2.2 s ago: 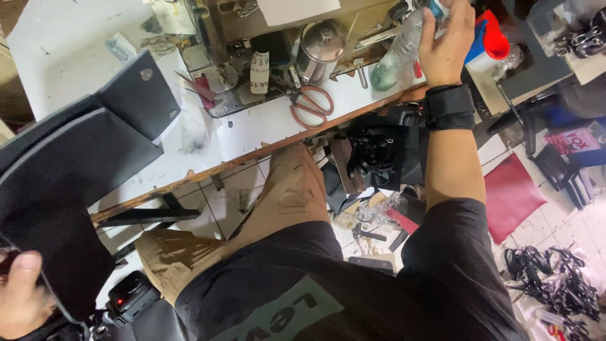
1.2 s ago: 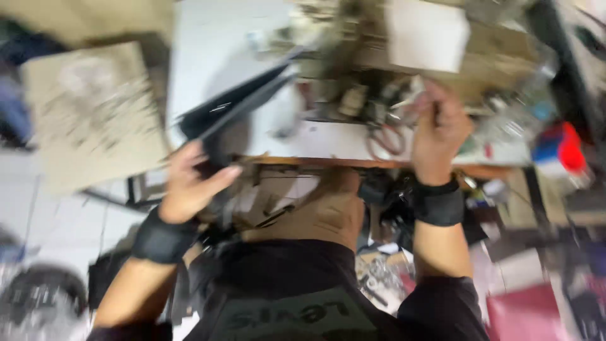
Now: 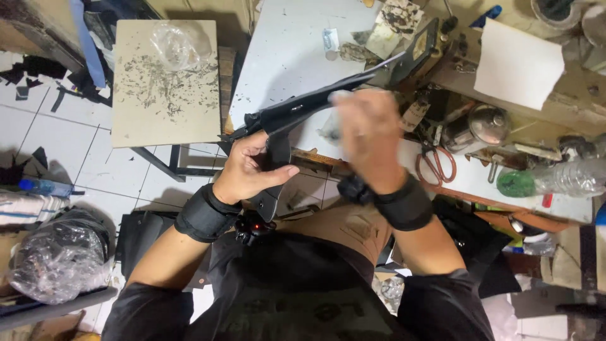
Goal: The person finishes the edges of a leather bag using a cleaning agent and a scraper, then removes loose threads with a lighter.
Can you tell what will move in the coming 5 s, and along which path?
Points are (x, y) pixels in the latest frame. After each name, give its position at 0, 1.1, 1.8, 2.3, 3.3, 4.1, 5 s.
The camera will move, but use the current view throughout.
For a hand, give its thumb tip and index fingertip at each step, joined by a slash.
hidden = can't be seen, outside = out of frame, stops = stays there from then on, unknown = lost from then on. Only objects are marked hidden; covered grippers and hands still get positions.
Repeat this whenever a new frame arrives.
black leather bag: (295, 114) (286, 117) (294, 119) (295, 114) (274, 120) (287, 86) (232, 82)
small white cloth wad: (334, 97) (302, 93) (305, 103) (348, 83) hidden (371, 81) (340, 82)
left hand: (291, 175)/(287, 141) (299, 169)/(294, 141) (308, 174)/(309, 131) (286, 173)/(267, 162) (301, 170)/(288, 151) (279, 140)/(276, 109) (228, 99)/(234, 80)
right hand: (334, 112)/(326, 102) (329, 90)/(321, 82) (318, 105)/(316, 101) (373, 79)/(368, 74) (280, 101)/(276, 97) (372, 90)/(372, 82) (352, 83)/(342, 80)

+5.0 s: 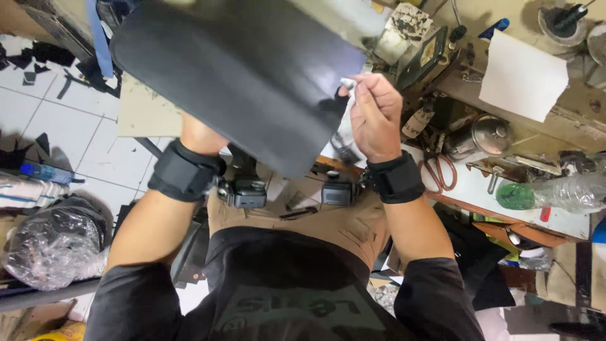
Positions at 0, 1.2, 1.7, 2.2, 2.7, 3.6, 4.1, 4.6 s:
black leather bag: (241, 76) (267, 96) (267, 104) (269, 103) (273, 102) (256, 105) (259, 109) (266, 106)
small white cloth wad: (347, 84) (267, 100) (296, 91) (324, 65) (369, 55) (260, 97) (257, 104) (284, 86)
left hand: (236, 92)/(244, 75) (268, 125)/(266, 118) (261, 132)/(262, 128) (261, 125)/(253, 129) (260, 125)/(254, 128) (272, 124)/(273, 112) (264, 130)/(272, 115) (255, 130)/(267, 120)
right hand: (359, 86)/(350, 82) (284, 111)/(272, 103) (313, 95)/(305, 88) (339, 70)/(334, 72) (364, 52)/(365, 53) (270, 95)/(270, 95) (274, 96)/(275, 97) (307, 75)/(306, 80)

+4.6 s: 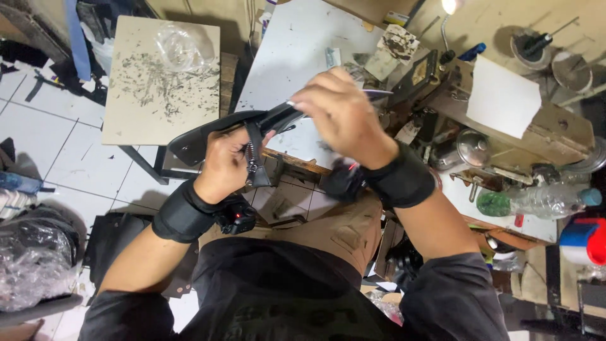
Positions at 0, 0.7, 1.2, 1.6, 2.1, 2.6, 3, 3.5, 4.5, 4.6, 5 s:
black leather bag: (270, 120) (264, 130) (269, 124) (264, 124) (269, 125) (268, 125) (261, 114) (244, 104) (262, 111) stops
small white cloth wad: (291, 103) (267, 123) (337, 83) (366, 76) (366, 72) (288, 113) (391, 114) hidden hidden hidden hidden
left hand: (258, 144)/(271, 134) (260, 146)/(263, 140) (258, 143)/(251, 148) (254, 141)/(248, 146) (241, 154)/(259, 143) (245, 150)/(266, 138) (239, 131)/(227, 143) (228, 121)/(207, 134) (243, 123)/(231, 133) (242, 123)/(229, 138) (242, 130)/(224, 149)
right hand: (314, 94)/(311, 97) (281, 127)/(279, 124) (348, 81)/(347, 83) (370, 77)/(370, 78) (373, 77)/(375, 76) (308, 107)/(306, 112) (396, 119)/(398, 117) (375, 138)/(380, 137) (360, 132)/(362, 129) stops

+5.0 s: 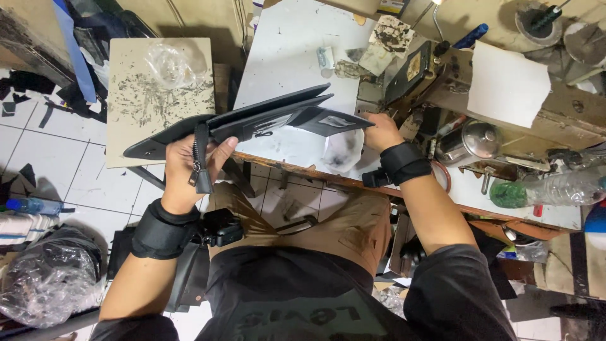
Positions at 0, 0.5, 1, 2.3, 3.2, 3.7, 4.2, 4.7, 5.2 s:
black leather bag: (248, 121) (245, 132) (258, 135) (271, 124) (251, 60) (244, 103) (268, 125) (244, 135) (254, 136)
red lighter: hidden (364, 115) (373, 99) (394, 94) (425, 48) (335, 94) (339, 90) (338, 107) (352, 115)
left hand: (231, 140)/(215, 161) (234, 155)/(210, 178) (243, 164)/(229, 179) (253, 162)/(267, 139) (240, 78)/(244, 86) (200, 54)/(220, 63) (256, 117)/(265, 93) (256, 98)/(271, 84) (289, 117)/(299, 105)
right hand: (363, 128)/(357, 120) (367, 128)/(371, 114) (369, 120)/(372, 100) (396, 87)/(382, 99) (389, 45)/(393, 44) (316, 96)/(316, 72) (315, 91)/(313, 83) (333, 102)/(325, 109) (356, 97)/(345, 125)

